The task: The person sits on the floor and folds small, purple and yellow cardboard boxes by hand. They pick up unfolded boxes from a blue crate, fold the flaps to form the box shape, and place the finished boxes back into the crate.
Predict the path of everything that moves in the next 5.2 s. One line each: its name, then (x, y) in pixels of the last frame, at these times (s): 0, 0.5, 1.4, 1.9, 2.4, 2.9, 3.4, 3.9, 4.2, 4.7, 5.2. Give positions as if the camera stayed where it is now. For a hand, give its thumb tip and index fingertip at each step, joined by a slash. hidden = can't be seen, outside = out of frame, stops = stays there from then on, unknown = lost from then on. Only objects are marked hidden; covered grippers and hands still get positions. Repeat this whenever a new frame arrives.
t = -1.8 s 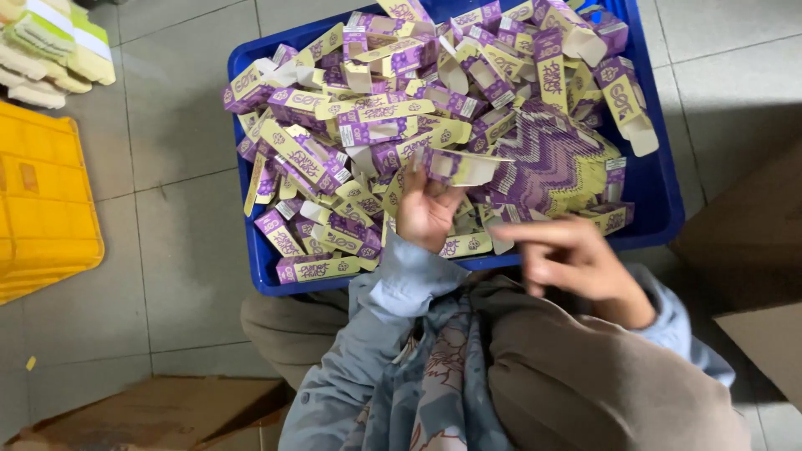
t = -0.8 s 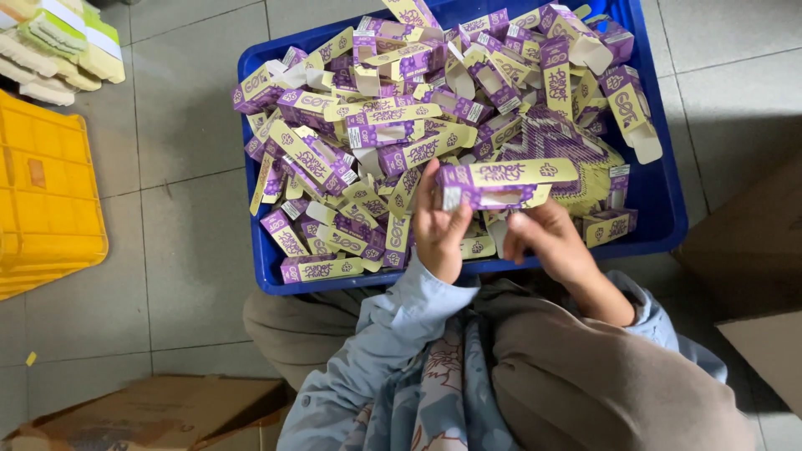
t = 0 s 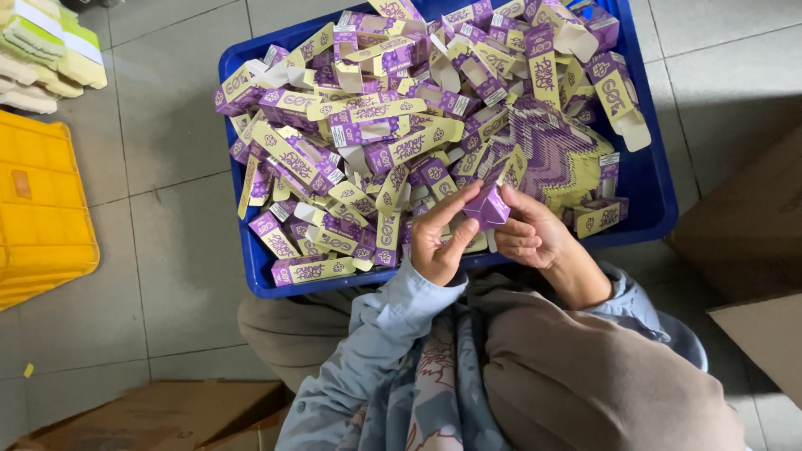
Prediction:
purple and yellow cardboard box: (493, 198) (504, 200) (504, 195) (475, 29) (469, 90) stops
purple and yellow cardboard box: hidden hidden hidden hidden hidden (559, 125) (447, 148) (472, 155) (474, 154) (471, 169) (472, 161)
left hand: (478, 219)/(479, 188) (484, 229)/(481, 193) (468, 245)/(436, 189) (427, 294)/(424, 277) (425, 291)/(427, 279) (440, 194)/(440, 178) (468, 167)/(461, 154) (488, 185)/(475, 183) (488, 180)/(476, 186) (487, 198)/(486, 193) (489, 189)/(472, 163)
right hand: (511, 182)/(501, 215) (526, 175)/(536, 238) (493, 205)/(506, 252) (479, 70)/(519, 89) (560, 120)/(560, 115) (585, 127)/(574, 147) (464, 153)/(455, 131) (477, 149)/(484, 153) (476, 147)/(486, 160) (474, 160)/(463, 138) (481, 150)/(483, 121)

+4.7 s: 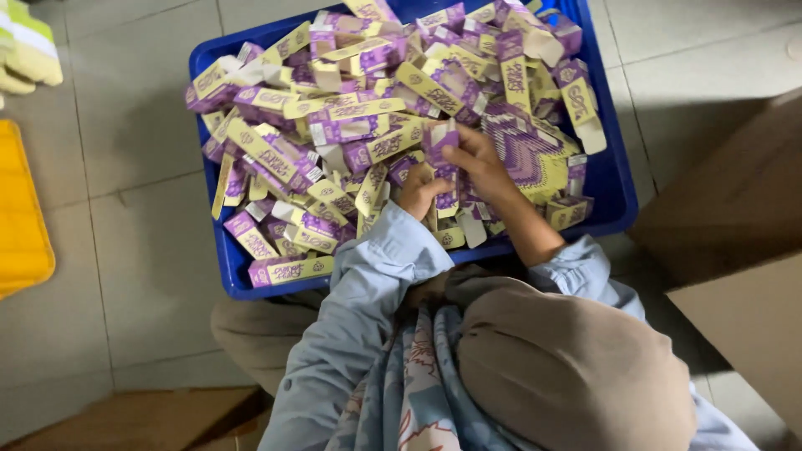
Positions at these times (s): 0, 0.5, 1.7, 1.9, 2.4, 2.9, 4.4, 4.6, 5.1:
purple and yellow cardboard box: (442, 160) (447, 152) (449, 177) (447, 178) (451, 177) (447, 176) (444, 182) (443, 185) (443, 193)
left hand: (458, 189)/(457, 184) (460, 179)/(443, 155) (462, 196)/(441, 158) (458, 190)/(447, 156) (463, 204)/(443, 148) (443, 181)/(412, 151) (453, 191)/(437, 183) (459, 188)/(425, 154) (454, 196)/(435, 172)
right hand: (445, 151)/(435, 131) (452, 141)/(453, 114) (440, 174)/(455, 146) (440, 175)/(448, 151) (444, 169)/(458, 155) (434, 175)/(455, 158) (441, 189)/(441, 185) (449, 188)/(448, 190) (440, 206)/(441, 184)

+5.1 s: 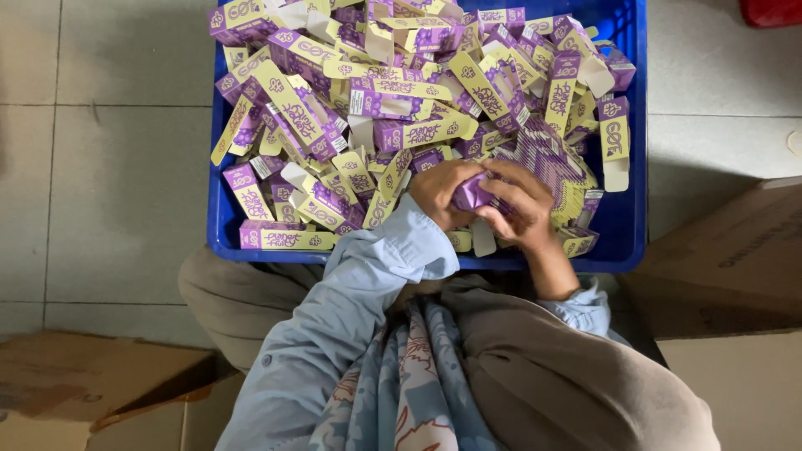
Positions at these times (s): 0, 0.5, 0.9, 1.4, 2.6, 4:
purple and yellow cardboard box: (472, 193) (470, 197) (472, 203) (472, 195) (566, 41) (566, 41)
right hand: (476, 206)/(481, 183) (482, 199)/(482, 194) (475, 205)/(495, 188) (462, 222)/(467, 193) (549, 168)/(562, 150) (477, 174)/(467, 160)

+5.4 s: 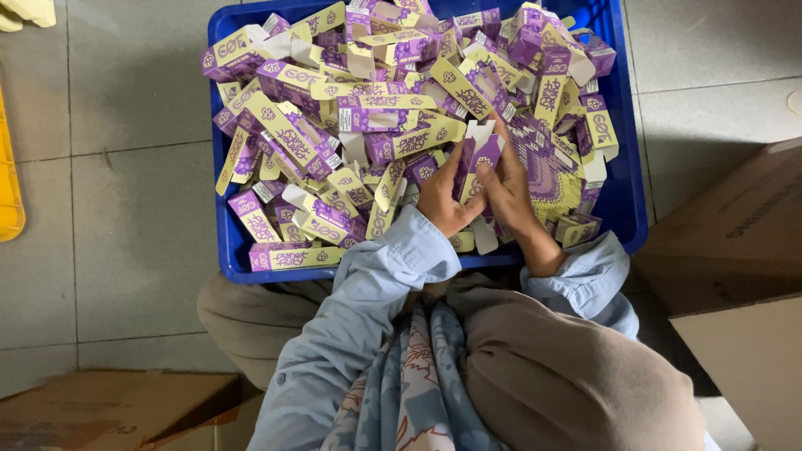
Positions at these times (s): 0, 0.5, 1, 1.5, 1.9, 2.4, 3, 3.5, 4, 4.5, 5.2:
purple and yellow cardboard box: (477, 163) (473, 172) (472, 178) (475, 192) (477, 192) (481, 193) (472, 196) (477, 202) (471, 215) stops
left hand: (486, 192)/(466, 140) (483, 205)/(458, 141) (481, 207)/(456, 150) (488, 206)/(479, 172) (486, 206)/(475, 188) (487, 203)/(480, 202) (482, 203)/(467, 195) (481, 204)/(471, 200) (478, 210)/(477, 197) (483, 214)/(477, 196) (479, 217)/(474, 194)
right hand: (482, 163)/(497, 115) (464, 178)/(482, 142) (454, 189)/(483, 151) (486, 185)/(493, 193) (490, 193)/(497, 184) (492, 194)/(492, 198) (473, 203)/(478, 184) (479, 211)/(483, 198) (481, 214)/(487, 214) (477, 214)/(489, 200) (473, 211)/(478, 212)

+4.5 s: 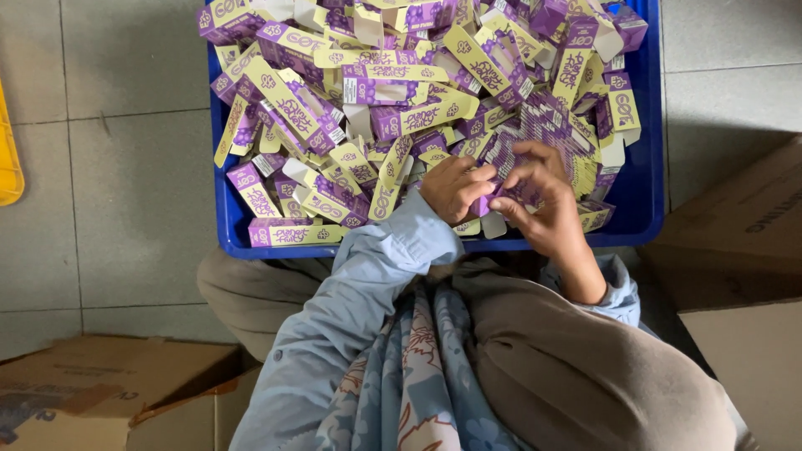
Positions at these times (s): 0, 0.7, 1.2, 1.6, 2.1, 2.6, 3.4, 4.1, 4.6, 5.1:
purple and yellow cardboard box: (482, 202) (476, 201) (483, 185) (446, 159) (463, 160) (473, 151) (560, 65) stops
purple and yellow cardboard box: hidden hidden hidden hidden hidden hidden hidden hidden (591, 179) (579, 166)
stack of flat purple and yellow box blanks: (554, 138) (554, 138) (554, 138) (554, 138) (554, 138) (554, 138) (554, 138) (530, 194) (532, 214) (522, 216)
left hand: (494, 202)/(489, 183) (490, 204)/(485, 181) (494, 201)/(482, 170) (416, 141)/(428, 132) (439, 134)/(454, 125) (438, 129)/(464, 125) (451, 133)/(497, 136) (438, 272)/(424, 246) (423, 276)/(406, 246) (422, 273)/(402, 238)
right hand: (488, 202)/(502, 188) (484, 199)/(490, 200) (488, 197)/(497, 185) (487, 215)/(482, 152) (499, 238)/(508, 163) (474, 201)/(500, 164) (554, 137)/(576, 115) (560, 180)/(565, 154) (555, 193)/(546, 177) (548, 198)/(527, 192)

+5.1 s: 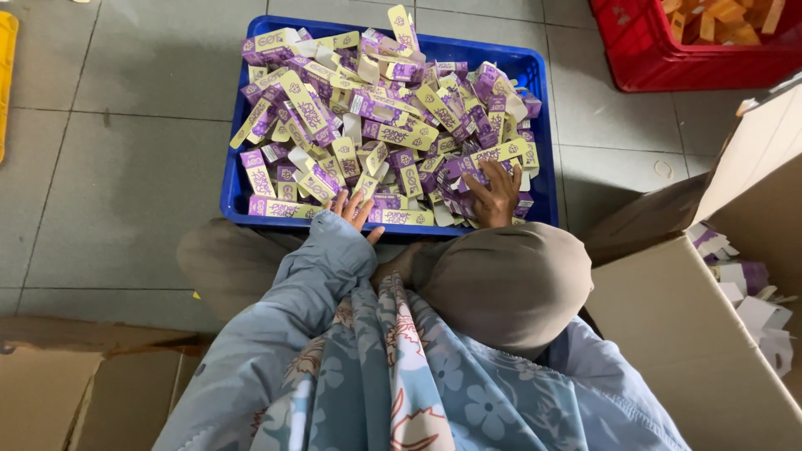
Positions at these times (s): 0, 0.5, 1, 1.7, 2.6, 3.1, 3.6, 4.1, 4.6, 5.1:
purple and yellow cardboard box: (495, 155) (496, 155) (492, 113) (453, 131) (458, 125) (450, 134) (439, 139) (431, 159) (428, 156) (438, 164)
stack of flat purple and yellow box blanks: (460, 185) (462, 182) (477, 149) (450, 141) stops
left hand: (384, 227)/(372, 198) (385, 224)/(372, 194) (421, 155)/(419, 135) (443, 154)/(448, 113) (459, 156)/(446, 133) (454, 148)/(456, 144) (435, 137)/(445, 158) (437, 147)/(443, 164) (437, 144)/(445, 156) (446, 166)/(453, 168)
right hand: (476, 181)/(463, 173) (480, 176)/(468, 169) (501, 113)/(511, 96) (429, 154)/(448, 128) (454, 136)/(449, 118) (459, 133)/(449, 115) (449, 134)/(456, 122) (447, 134)/(460, 119) (441, 137)/(452, 118) (453, 154)/(460, 155)

